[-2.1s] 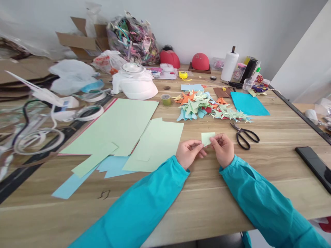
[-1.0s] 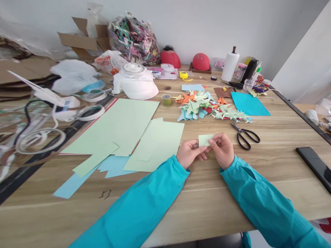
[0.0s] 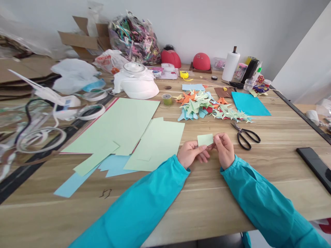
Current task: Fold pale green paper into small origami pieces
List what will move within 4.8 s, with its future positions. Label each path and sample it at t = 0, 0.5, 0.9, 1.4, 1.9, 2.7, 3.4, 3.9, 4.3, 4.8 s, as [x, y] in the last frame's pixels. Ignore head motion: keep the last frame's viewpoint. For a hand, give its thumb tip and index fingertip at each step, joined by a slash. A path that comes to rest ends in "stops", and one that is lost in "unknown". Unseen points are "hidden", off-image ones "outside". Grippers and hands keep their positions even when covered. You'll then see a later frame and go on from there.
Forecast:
left hand: [211, 145]/[209, 150] [211, 145]/[210, 150] [207, 140]/[207, 150] [210, 146]/[208, 150] [211, 146]/[209, 151] [212, 150]/[205, 156] [211, 147]/[198, 158] [211, 149]/[207, 153] [211, 150]/[203, 157] [212, 150]/[206, 156]
right hand: [216, 136]/[215, 140] [209, 141]/[214, 137] [211, 138]/[216, 136] [210, 139]/[216, 136] [209, 140]/[214, 137] [206, 145]/[209, 156] [208, 143]/[211, 153] [205, 144]/[209, 157] [205, 146]/[211, 156] [207, 144]/[212, 156]

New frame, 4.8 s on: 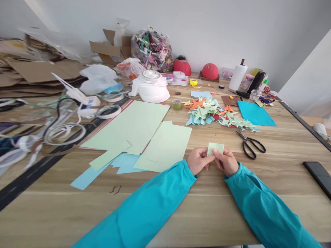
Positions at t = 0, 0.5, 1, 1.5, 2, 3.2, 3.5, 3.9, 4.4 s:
left hand: [218, 156]/[212, 161] [214, 155]/[211, 160] [216, 154]/[213, 159] [217, 153]/[212, 160] [215, 151]/[209, 158] [207, 141]/[206, 147] [208, 142]/[206, 146] [212, 147]/[208, 145] [210, 145]/[206, 143]
right hand: [214, 149]/[218, 162] [213, 149]/[216, 161] [213, 150]/[217, 163] [213, 148]/[219, 163] [220, 143]/[222, 159] [213, 149]/[218, 138] [213, 150]/[216, 145] [214, 149]/[214, 145] [213, 149]/[214, 141]

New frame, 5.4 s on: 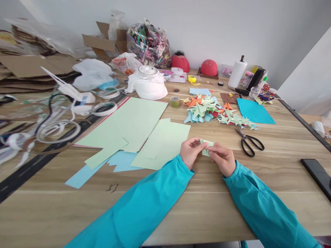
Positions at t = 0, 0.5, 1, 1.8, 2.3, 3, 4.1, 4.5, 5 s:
left hand: [209, 143]/[204, 143] [209, 145]/[206, 141] [209, 144]/[210, 137] [211, 145]/[209, 144] [209, 144]/[209, 144] [204, 138]/[206, 147] [211, 145]/[209, 147] [210, 144]/[208, 148] [211, 146]/[208, 151]
right hand: [208, 152]/[204, 148] [209, 148]/[212, 141] [207, 150]/[210, 147] stops

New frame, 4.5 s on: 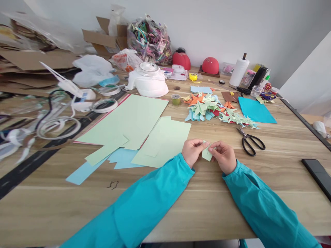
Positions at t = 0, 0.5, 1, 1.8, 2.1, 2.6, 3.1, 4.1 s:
left hand: [211, 143]/[209, 147] [212, 145]/[209, 150] [206, 141]/[203, 152] [215, 148]/[210, 153] [211, 142]/[209, 151] [210, 141]/[205, 152] [205, 135]/[206, 149] [212, 144]/[207, 151]
right hand: [207, 150]/[210, 149] [208, 149]/[212, 148] [208, 151]/[210, 148] [210, 150]/[213, 146] [210, 150]/[213, 142] stops

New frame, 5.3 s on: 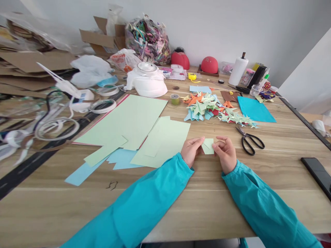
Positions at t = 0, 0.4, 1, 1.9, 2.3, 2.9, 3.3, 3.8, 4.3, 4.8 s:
small pale green folded paper: [208, 146] [213, 144] [214, 145] [217, 148] [215, 152] [215, 149] [216, 148] [214, 146] [214, 145] [214, 140]
left hand: [206, 137]/[207, 146] [214, 146]/[212, 149] [217, 152]/[214, 158] [219, 155]/[215, 162] [216, 155]/[217, 162] [212, 157]/[216, 161] [218, 155]/[215, 159] [216, 152]/[213, 159] [215, 152]/[211, 159] [215, 146]/[212, 151]
right hand: [213, 144]/[217, 139] [220, 138]/[221, 137] [214, 141]/[215, 151] [210, 145]/[216, 152] [214, 143]/[215, 155] [216, 140]/[216, 152] [214, 142]/[214, 148] [216, 140]/[216, 151] [217, 141]/[216, 147] [220, 137]/[216, 140]

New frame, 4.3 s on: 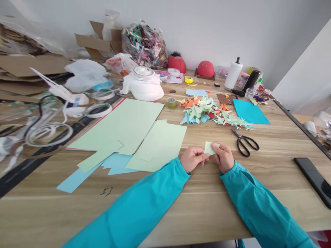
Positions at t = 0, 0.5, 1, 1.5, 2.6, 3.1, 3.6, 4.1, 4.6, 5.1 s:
small pale green folded paper: [210, 148] [210, 142] [213, 138] [211, 150] [208, 138] [209, 141] [209, 144] [208, 143] [209, 144] [209, 147]
left hand: [212, 155]/[208, 162] [211, 148]/[209, 153] [210, 139]/[211, 134] [212, 137]/[211, 139] [210, 135]/[209, 140] [210, 138]/[211, 135] [208, 137]/[208, 138] [210, 138]/[209, 139] [211, 137]/[210, 140] [211, 139]/[211, 144]
right hand: [213, 143]/[212, 150] [216, 139]/[212, 143] [217, 139]/[214, 138] [214, 140]/[212, 138] [211, 139]/[210, 139] [212, 139]/[213, 136] [212, 140]/[213, 141] [214, 137]/[212, 139] [213, 138]/[213, 143] [212, 139]/[213, 146]

